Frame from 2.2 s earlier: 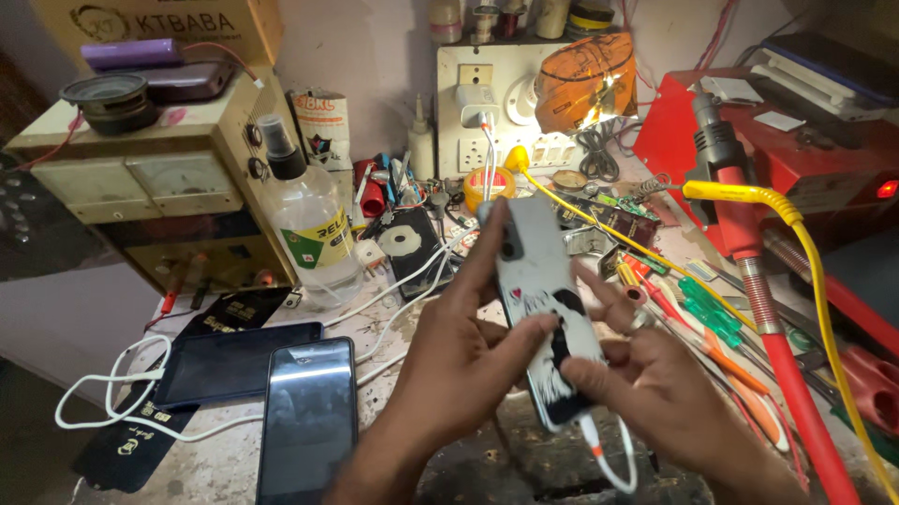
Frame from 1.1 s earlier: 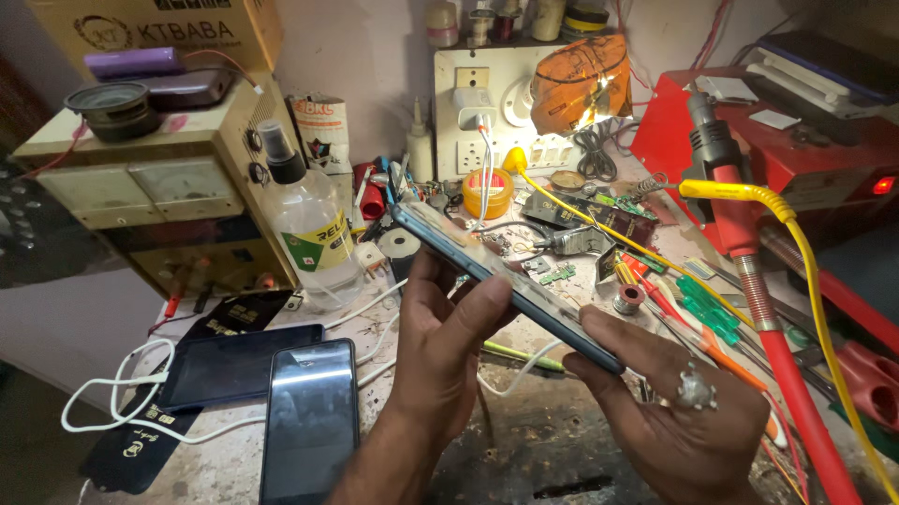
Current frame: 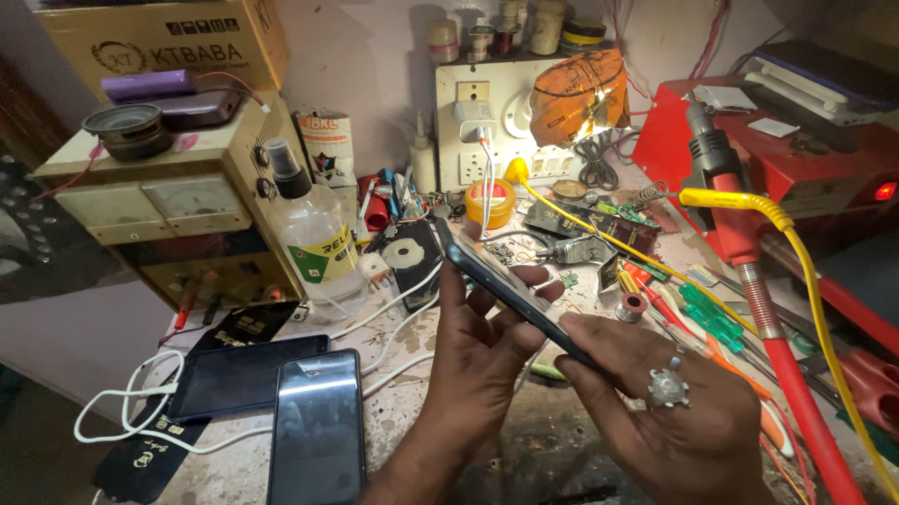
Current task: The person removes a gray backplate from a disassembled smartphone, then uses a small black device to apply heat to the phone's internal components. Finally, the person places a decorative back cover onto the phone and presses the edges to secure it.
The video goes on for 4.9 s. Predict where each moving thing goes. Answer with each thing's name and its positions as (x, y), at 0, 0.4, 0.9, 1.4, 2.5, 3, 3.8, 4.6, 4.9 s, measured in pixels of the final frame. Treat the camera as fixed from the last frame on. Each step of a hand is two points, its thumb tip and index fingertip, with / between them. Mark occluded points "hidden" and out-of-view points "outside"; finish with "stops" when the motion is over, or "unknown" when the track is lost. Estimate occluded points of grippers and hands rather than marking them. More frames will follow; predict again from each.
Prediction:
blue smartphone with decorative back cover: (517, 297) (506, 291) (498, 289) (518, 295) (525, 315) (518, 323) (510, 326) (527, 336) (526, 339)
left hand: (556, 333)/(473, 232) (549, 331)/(478, 234) (546, 336)/(471, 238) (556, 333)/(475, 239) (584, 363)/(474, 263) (580, 351)/(470, 282) (579, 355)/(459, 286) (565, 333)/(480, 299) (561, 328)/(487, 301)
right hand: (564, 360)/(575, 320) (559, 357)/(567, 318) (550, 354)/(565, 321) (547, 358)/(567, 306) (555, 370)/(604, 346) (552, 376)/(598, 363) (544, 381)/(585, 361) (564, 396)/(609, 376) (571, 391)/(607, 376)

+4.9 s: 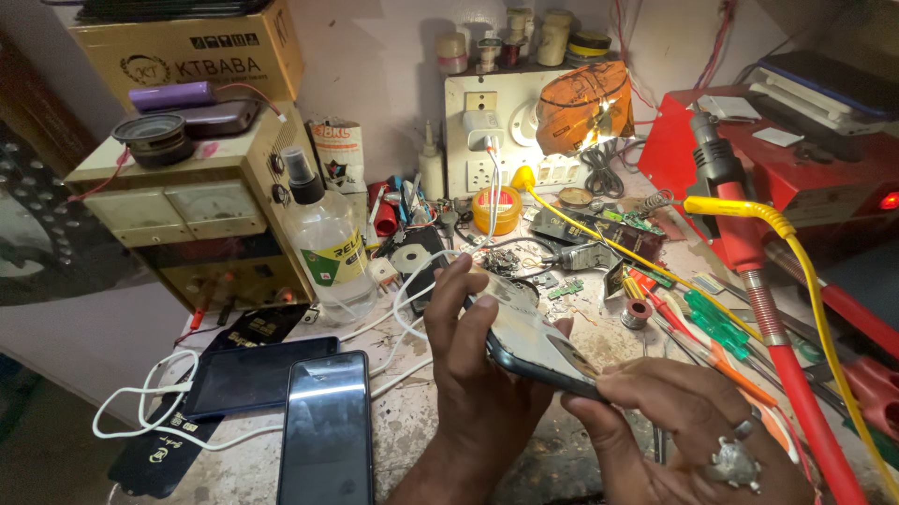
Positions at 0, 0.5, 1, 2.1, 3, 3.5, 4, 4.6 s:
blue smartphone with decorative back cover: (531, 342) (533, 343) (537, 341) (528, 333) (532, 311) (496, 309) stops
left hand: (566, 332)/(493, 305) (571, 337)/(509, 312) (570, 334)/(521, 316) (569, 347)/(566, 337) (486, 319)/(497, 266) (515, 326)/(459, 259) (532, 336)/(454, 261) (542, 340)/(452, 271)
right hand: (575, 395)/(611, 380) (580, 396)/(610, 381) (582, 402)/(609, 382) (571, 406)/(613, 390) (630, 375)/(675, 362) (593, 365)/(622, 346) (578, 360)/(600, 336) (569, 357)/(587, 337)

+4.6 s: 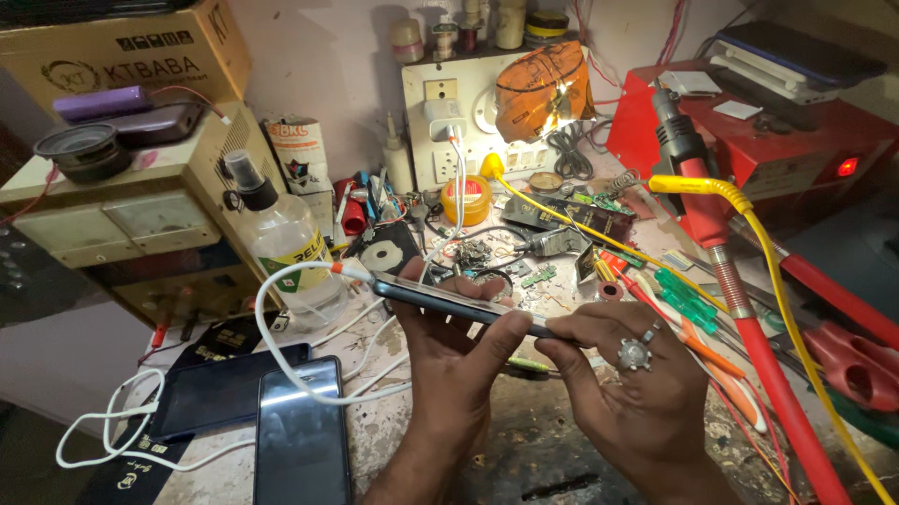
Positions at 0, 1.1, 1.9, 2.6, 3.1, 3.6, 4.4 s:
blue smartphone with decorative back cover: (471, 304) (466, 307) (486, 294) (486, 297) (486, 295) (491, 300) (496, 315)
left hand: (518, 329)/(426, 266) (539, 341)/(431, 267) (529, 323)/(438, 260) (531, 327)/(437, 263) (520, 323)/(429, 267) (523, 327)/(440, 271) (497, 320)/(460, 267)
right hand: (545, 344)/(561, 324) (542, 342)/(552, 324) (551, 335)/(560, 313) (547, 336)/(555, 310) (540, 335)/(548, 307) (542, 335)/(546, 313) (528, 357)/(544, 315)

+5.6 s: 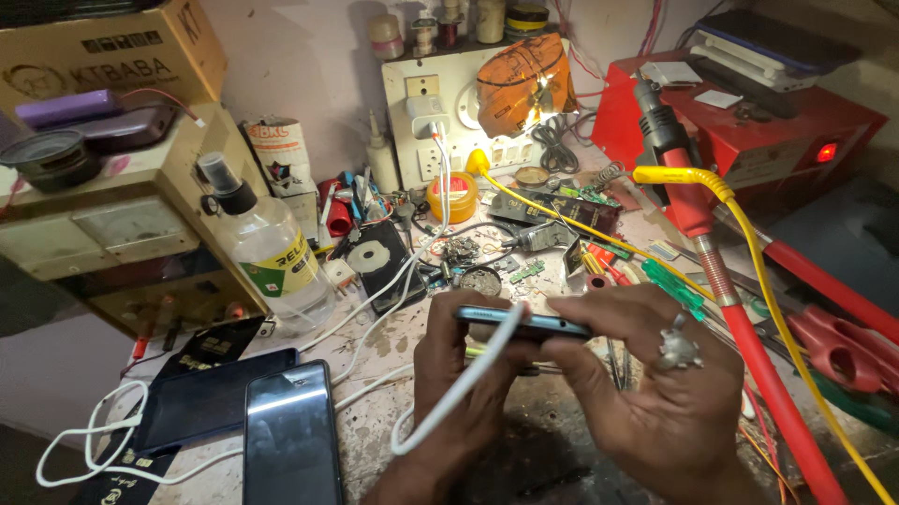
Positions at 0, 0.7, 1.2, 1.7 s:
blue smartphone with decorative back cover: (523, 324) (551, 322) (562, 352) (547, 336)
left hand: (532, 341)/(497, 305) (515, 348)/(526, 311) (515, 371)/(539, 324) (523, 354)/(535, 315)
right hand: (551, 339)/(568, 311) (594, 334)/(602, 303) (604, 379)/(601, 329) (696, 324)/(793, 190)

